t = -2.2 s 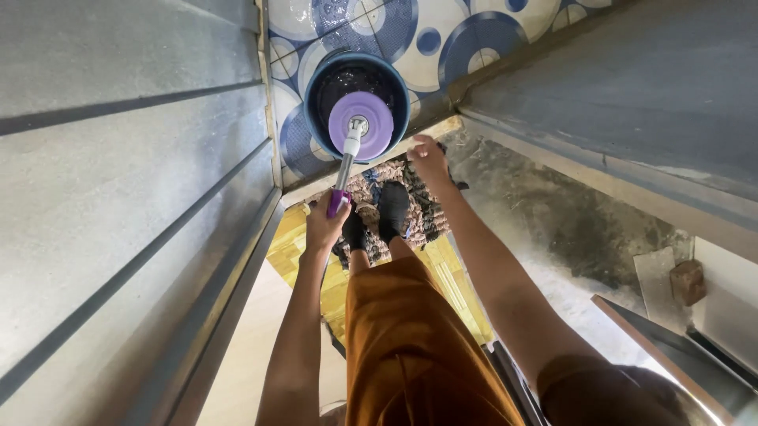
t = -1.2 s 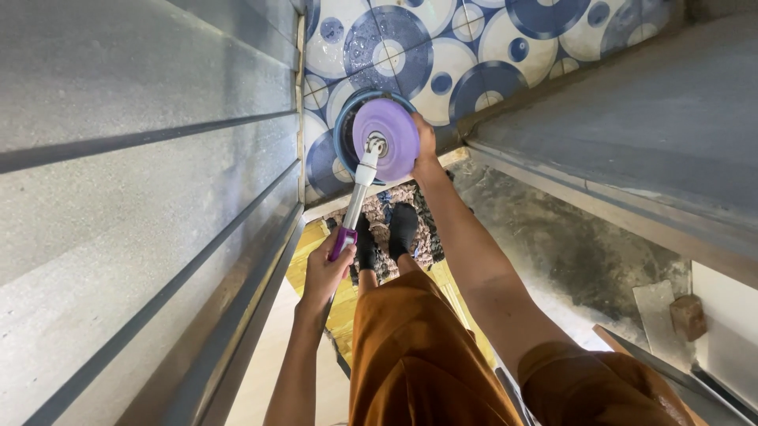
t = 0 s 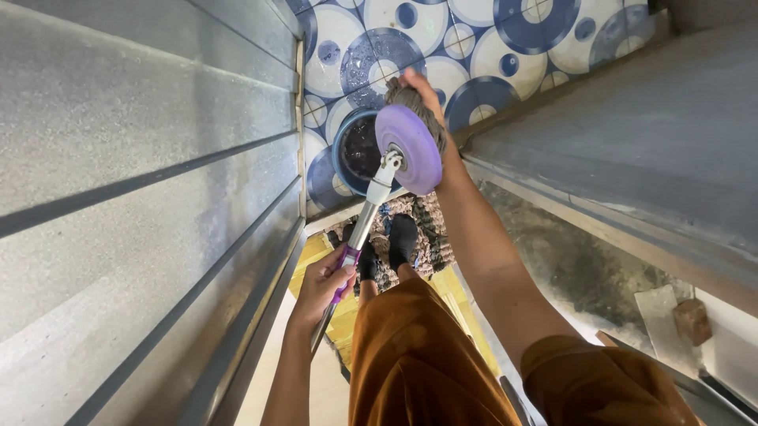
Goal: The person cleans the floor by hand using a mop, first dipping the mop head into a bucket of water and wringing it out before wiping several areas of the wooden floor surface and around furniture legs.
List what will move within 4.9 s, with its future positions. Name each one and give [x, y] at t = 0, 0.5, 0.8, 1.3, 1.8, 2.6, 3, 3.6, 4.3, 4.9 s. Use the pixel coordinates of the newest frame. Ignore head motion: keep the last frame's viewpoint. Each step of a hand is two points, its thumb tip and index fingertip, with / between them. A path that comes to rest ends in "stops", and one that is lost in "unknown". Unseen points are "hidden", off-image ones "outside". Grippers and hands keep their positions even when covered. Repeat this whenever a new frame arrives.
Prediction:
purple spin mop with metal handle: [353, 250] [351, 246] [353, 246] [361, 243] [354, 241] [368, 220] [391, 230] [379, 210] [377, 227] [369, 270]
left hand: [354, 268]/[354, 245] [352, 263]/[354, 239] [354, 264]/[356, 240] [365, 264]/[360, 237] [358, 262]/[353, 235] [370, 241]/[377, 221] [391, 252]/[400, 224] [381, 232]/[389, 213] [376, 247]/[386, 237] [366, 292]/[377, 269]
right hand: [413, 67]/[398, 85] [391, 89]/[393, 86] [392, 91]/[394, 85] [441, 81]/[406, 95] [411, 99]/[399, 109] [403, 171]/[404, 123] [426, 130]/[416, 96] [401, 138]/[406, 119] [462, 103]/[432, 101] [417, 66]/[419, 83]

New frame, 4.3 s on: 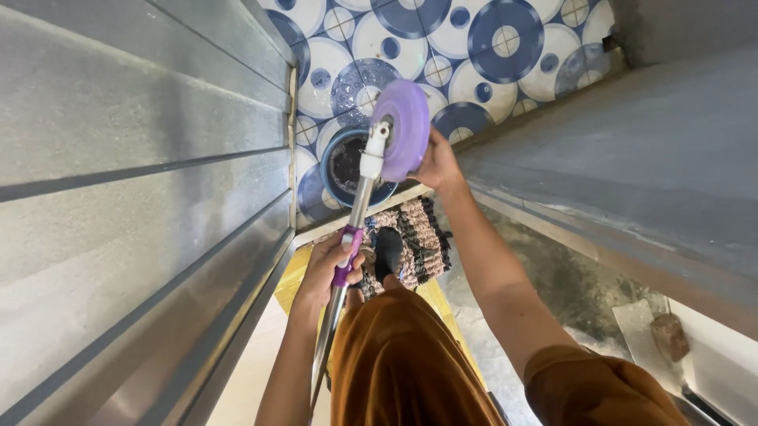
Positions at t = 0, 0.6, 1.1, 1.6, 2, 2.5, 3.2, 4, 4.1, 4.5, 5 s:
purple spin mop with metal handle: [354, 230] [345, 266] [346, 256] [376, 195] [396, 272] [403, 376] outside outside outside outside outside
left hand: [351, 244]/[361, 237] [342, 285]/[353, 266] [348, 276]/[355, 255] [374, 229]/[372, 180] [403, 273]/[406, 266] [404, 402]/[408, 389] outside outside outside outside outside
right hand: [429, 123]/[405, 121] [387, 91]/[390, 105] [418, 94]/[424, 87] [346, 309]/[336, 288] [343, 345]/[339, 327] [462, 334]/[454, 330] outside outside outside outside outside

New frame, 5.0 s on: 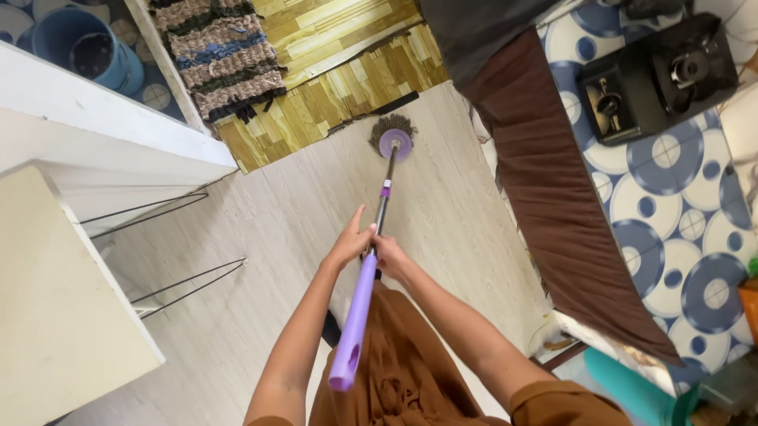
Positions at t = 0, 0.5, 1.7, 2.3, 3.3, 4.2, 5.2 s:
purple spin mop with metal handle: [386, 191] [368, 237] [395, 236] [367, 255] [395, 227] [455, 198] [482, 209]
left hand: [374, 227]/[361, 205] [344, 359]/[338, 321] [459, 359]/[435, 323] [436, 379]/[411, 345] [468, 352]/[442, 320] [506, 312]/[489, 290] [545, 336]/[518, 307]
right hand: [369, 235]/[366, 240] [343, 295]/[364, 267] [410, 287]/[414, 265] [383, 310]/[381, 283] [412, 283]/[411, 259] [453, 253]/[454, 243] [481, 266]/[483, 258]

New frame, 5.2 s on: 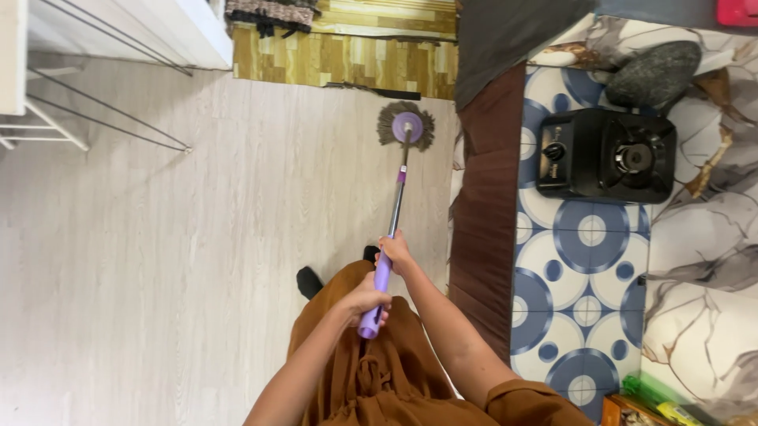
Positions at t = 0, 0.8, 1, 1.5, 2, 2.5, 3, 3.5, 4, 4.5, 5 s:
purple spin mop with metal handle: [402, 178] [359, 166] [385, 188] [354, 170] [413, 171] [364, 158] [423, 166] [416, 150] [398, 154] [451, 145] [452, 188]
left hand: [388, 303]/[383, 274] [353, 292]/[344, 267] [349, 301]/[350, 271] [300, 279]/[290, 248] [359, 257]/[364, 278] [312, 266]/[320, 272] [385, 240]/[384, 251] [385, 236]/[389, 247] [345, 227]/[353, 243] [396, 211]/[398, 229] [408, 230]/[404, 248]
right hand: [380, 240]/[387, 235] [351, 231]/[357, 224] [361, 243]/[371, 235] [324, 219]/[338, 204] [395, 212]/[391, 210] [341, 209]/[342, 206] [394, 208]/[396, 206] [391, 197]/[393, 195] [362, 194]/[363, 192] [414, 190]/[415, 187] [414, 219]/[417, 219]

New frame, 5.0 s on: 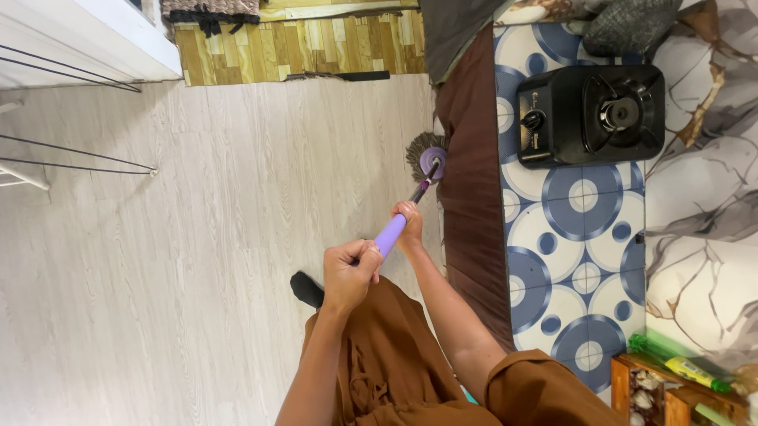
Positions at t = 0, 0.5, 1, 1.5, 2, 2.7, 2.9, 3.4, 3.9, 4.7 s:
purple spin mop with metal handle: [424, 186] [419, 149] [335, 150] [372, 154] [295, 183] [288, 212] [263, 224] [379, 177] [356, 193] [351, 172]
left hand: [376, 249]/[374, 269] [376, 223]/[374, 237] [289, 271]/[301, 278] [348, 267]/[344, 283] [272, 319]/[274, 341] [172, 404]/[189, 417] [166, 383]/[178, 403] [294, 272]/[296, 292] [267, 335]/[274, 358] [292, 264]/[292, 284]
right hand: [393, 217]/[396, 217] [391, 183]/[392, 184] [314, 204]/[316, 204] [355, 195]/[358, 199] [304, 231]/[305, 232] [281, 259]/[278, 260] [257, 273]/[255, 272] [354, 215]/[353, 212] [330, 241]/[330, 241] [340, 207]/[340, 206]

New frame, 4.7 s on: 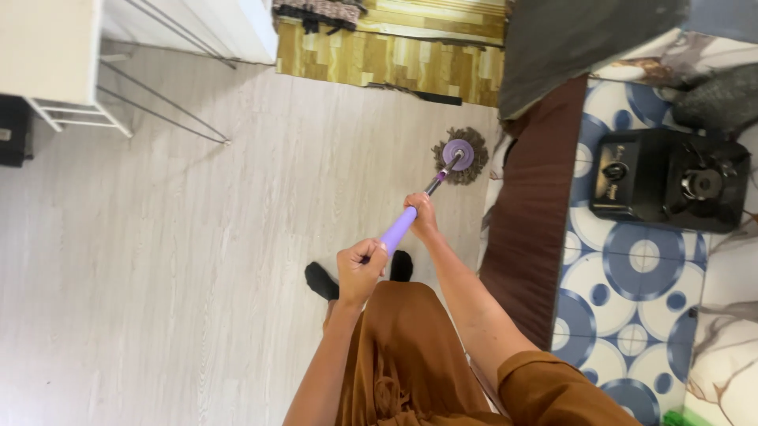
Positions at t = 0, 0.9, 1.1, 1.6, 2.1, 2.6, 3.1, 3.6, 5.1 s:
purple spin mop with metal handle: [441, 178] [294, 202] [359, 201] [337, 184] [200, 168] [166, 195] [176, 149] [169, 160] [295, 141]
left hand: [382, 248]/[378, 267] [189, 292]/[185, 314] [287, 267]/[286, 278] [254, 266]/[268, 262] [186, 309]/[186, 287] [159, 335]/[172, 323] [221, 266]/[213, 248] [220, 266]/[206, 248] [260, 258]/[263, 253]
right hand: [408, 210]/[409, 209] [288, 241]/[285, 239] [346, 235]/[342, 226] [310, 216]/[314, 218] [217, 230]/[234, 221] [188, 284]/[206, 261] [216, 218]/[229, 199] [213, 226]/[235, 196] [297, 197]/[303, 192]

